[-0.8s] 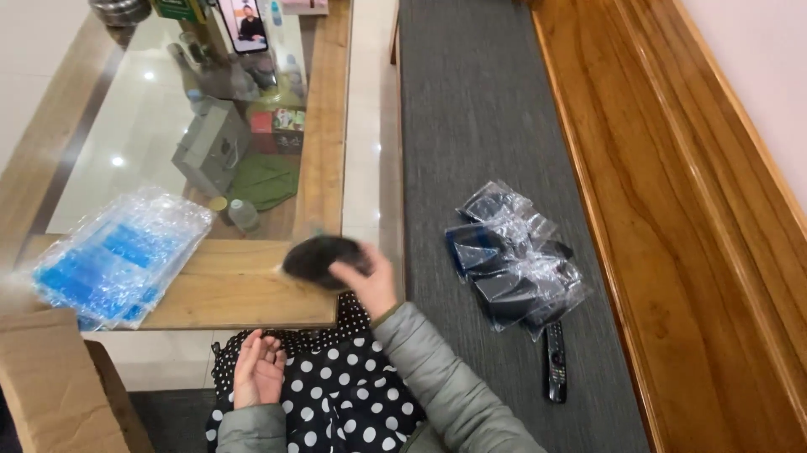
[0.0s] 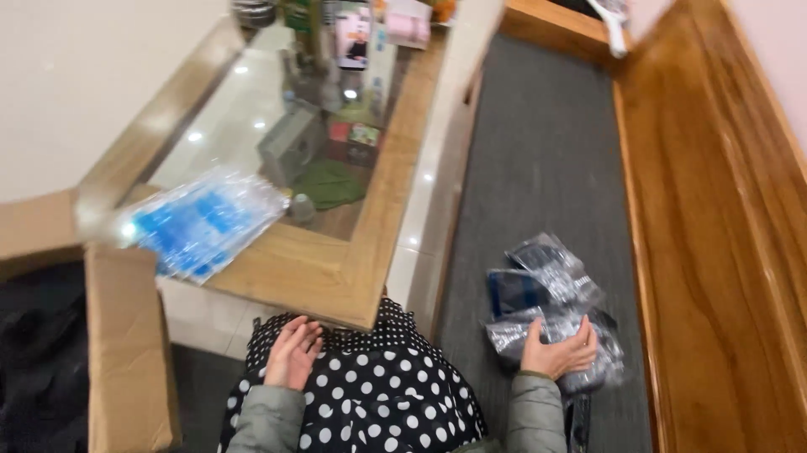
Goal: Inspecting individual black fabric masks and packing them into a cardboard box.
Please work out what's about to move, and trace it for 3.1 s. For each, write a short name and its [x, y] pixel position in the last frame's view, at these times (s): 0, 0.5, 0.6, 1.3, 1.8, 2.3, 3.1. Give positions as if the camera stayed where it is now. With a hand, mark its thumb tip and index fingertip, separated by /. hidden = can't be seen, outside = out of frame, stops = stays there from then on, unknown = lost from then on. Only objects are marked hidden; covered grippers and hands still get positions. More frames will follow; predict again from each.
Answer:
black fabric mask: [45, 299] [45, 299] [45, 299] [64, 290] [57, 286] [16, 275] [349, 284]
left hand: [303, 328]/[306, 318] [224, 378]/[224, 353] [96, 386]/[98, 363] [39, 285]/[16, 322] [38, 280]/[22, 300] outside [322, 299]/[335, 274]
right hand: [537, 319]/[582, 317] [363, 313]/[358, 284] [364, 312]/[360, 282] [367, 310]/[362, 281] [366, 310]/[361, 283] [367, 309]/[362, 283] [355, 294]/[357, 265]

